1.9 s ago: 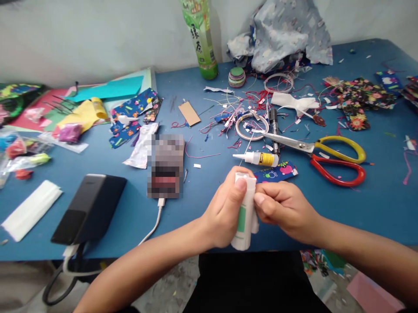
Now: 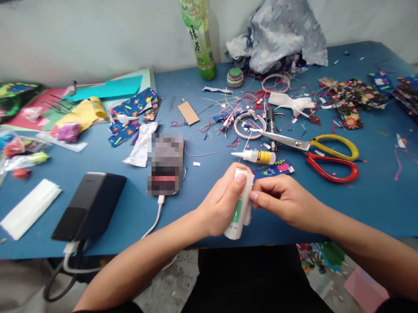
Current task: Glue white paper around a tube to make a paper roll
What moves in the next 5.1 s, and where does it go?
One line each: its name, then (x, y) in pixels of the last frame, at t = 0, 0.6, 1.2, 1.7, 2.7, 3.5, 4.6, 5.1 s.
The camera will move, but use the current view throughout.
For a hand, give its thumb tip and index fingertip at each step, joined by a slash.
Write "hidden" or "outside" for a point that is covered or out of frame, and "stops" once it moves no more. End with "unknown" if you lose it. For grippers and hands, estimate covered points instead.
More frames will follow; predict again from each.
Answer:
white paper-wrapped tube with green label: (240, 204) (239, 200) (238, 204) (239, 206) (241, 205) (239, 196) (240, 192) (238, 189)
left hand: (245, 170)/(251, 183) (243, 165)/(249, 181) (241, 166)/(250, 182) (242, 169)/(252, 184) (241, 173)/(251, 181) (237, 159)/(250, 172) (243, 173)/(246, 165) (237, 171)/(240, 162)
right hand: (244, 198)/(261, 210) (246, 189)/(258, 203) (245, 195)/(262, 207) (248, 199)/(269, 207) (241, 207)/(260, 209) (252, 178)/(260, 195) (249, 185)/(252, 193) (247, 182)/(242, 185)

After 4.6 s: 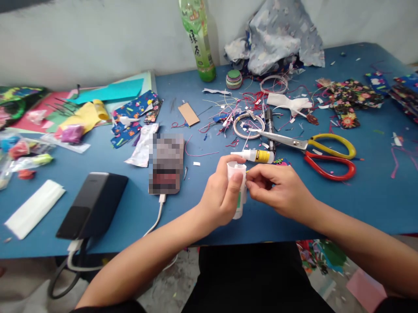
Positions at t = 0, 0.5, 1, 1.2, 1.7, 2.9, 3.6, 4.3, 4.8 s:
white paper-wrapped tube with green label: (238, 190) (236, 187) (239, 190) (239, 191) (237, 195) (237, 189) (240, 191) (233, 193) (247, 170)
left hand: (240, 170)/(244, 163) (235, 169)/(239, 161) (238, 170)/(241, 164) (234, 163)/(246, 164) (237, 154)/(259, 162) (237, 158)/(247, 158) (236, 165)/(247, 162) (228, 145)/(249, 154) (218, 146)/(223, 144)
right hand: (247, 183)/(250, 191) (245, 180)/(240, 183) (248, 182)/(248, 187) (250, 183)/(249, 189) (251, 185)/(255, 190) (249, 174)/(249, 175) (249, 178)/(255, 185) (264, 165)/(264, 163) (264, 156)/(263, 139)

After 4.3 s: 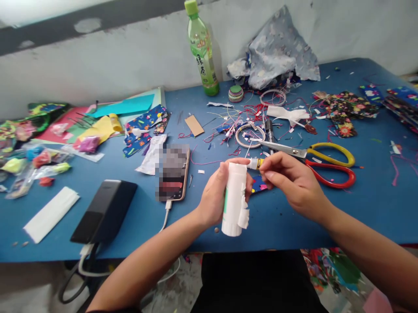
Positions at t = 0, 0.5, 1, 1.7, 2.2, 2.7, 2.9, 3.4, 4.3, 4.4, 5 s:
white paper-wrapped tube with green label: (234, 199) (248, 177) (257, 170) (252, 166) (254, 169) (259, 175) (259, 177) (260, 170) (254, 174) stops
left hand: (230, 156)/(249, 163) (220, 157)/(225, 154) (252, 187)/(230, 179) (244, 179)/(226, 172) (249, 182)/(235, 171) (257, 188)/(254, 167) (256, 190)/(254, 168) (256, 188)/(252, 162) (249, 171)/(247, 175) (249, 171)/(249, 174) (244, 172)/(249, 174)
right hand: (263, 173)/(263, 171) (264, 165)/(262, 149) (255, 173)/(255, 165) (251, 179)/(251, 174) (258, 180)/(265, 137) (262, 181)/(271, 164) (262, 181)/(271, 165) (265, 171)/(264, 151) (251, 176)/(250, 156) (252, 174)/(251, 156) (245, 189)/(252, 166)

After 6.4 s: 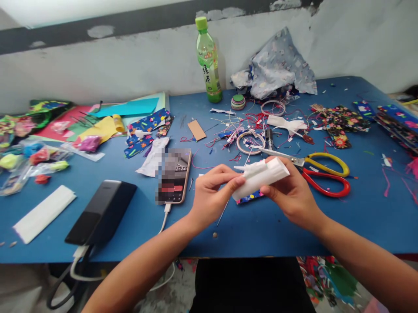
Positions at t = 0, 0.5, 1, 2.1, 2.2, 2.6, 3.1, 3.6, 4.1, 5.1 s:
white paper-wrapped tube with green label: (260, 179) (262, 180) (270, 178) (266, 179) (264, 179) (264, 181) (270, 176) (263, 181) (266, 181) (260, 181)
left hand: (247, 177)/(249, 181) (244, 179)/(248, 179) (249, 191)/(256, 186) (248, 191)/(255, 191) (247, 194)/(254, 191) (246, 190)/(254, 194) (248, 191)/(252, 185) (247, 185)/(249, 188) (249, 193)/(254, 190) (248, 181)/(250, 186)
right hand: (259, 185)/(263, 165) (266, 183)/(260, 162) (269, 186)/(270, 161) (268, 183)/(263, 161) (265, 185)/(262, 161) (265, 184)/(260, 163) (273, 184)/(271, 160) (266, 186)/(262, 163) (270, 187)/(264, 161) (264, 187)/(260, 164)

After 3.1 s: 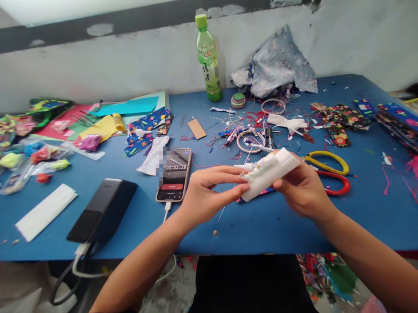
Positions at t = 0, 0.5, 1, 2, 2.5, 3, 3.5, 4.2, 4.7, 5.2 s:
white paper-wrapped tube with green label: (269, 174) (263, 179) (266, 179) (259, 179) (262, 177) (264, 176) (267, 167) (267, 174) (265, 175) (251, 180)
left hand: (248, 189)/(251, 183) (246, 183)/(248, 186) (249, 190)/(253, 188) (248, 179)/(250, 183) (236, 170)/(241, 160) (232, 162)/(236, 173) (237, 163)/(240, 164) (239, 171)/(240, 168) (236, 165)/(234, 175) (246, 175)/(249, 177)
right hand: (272, 182)/(271, 158) (265, 183)/(262, 161) (269, 185)/(264, 160) (264, 185)/(260, 162) (267, 180)/(262, 158) (270, 178)/(266, 156) (273, 168)/(268, 152) (266, 166)/(256, 155) (263, 167)/(255, 157) (248, 191)/(251, 167)

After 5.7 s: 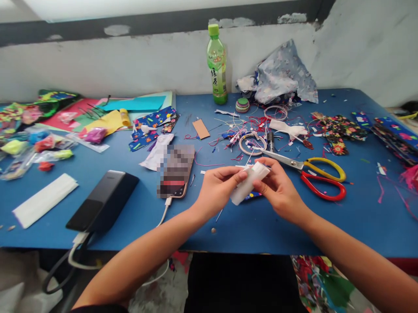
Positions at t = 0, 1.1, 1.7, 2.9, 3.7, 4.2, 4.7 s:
white paper-wrapped tube with green label: (250, 183) (254, 178) (249, 185) (246, 185) (257, 189) (252, 190) (249, 190)
left hand: (252, 172)/(249, 172) (248, 175)/(251, 177) (247, 175)/(250, 179) (244, 169)/(243, 174) (248, 192)/(254, 194) (247, 183)/(249, 187) (246, 175)/(246, 181)
right hand: (253, 180)/(256, 164) (250, 185)/(255, 169) (252, 184)/(249, 169) (255, 187)/(248, 173) (251, 202)/(250, 183) (250, 200)/(248, 182) (252, 198)/(244, 174)

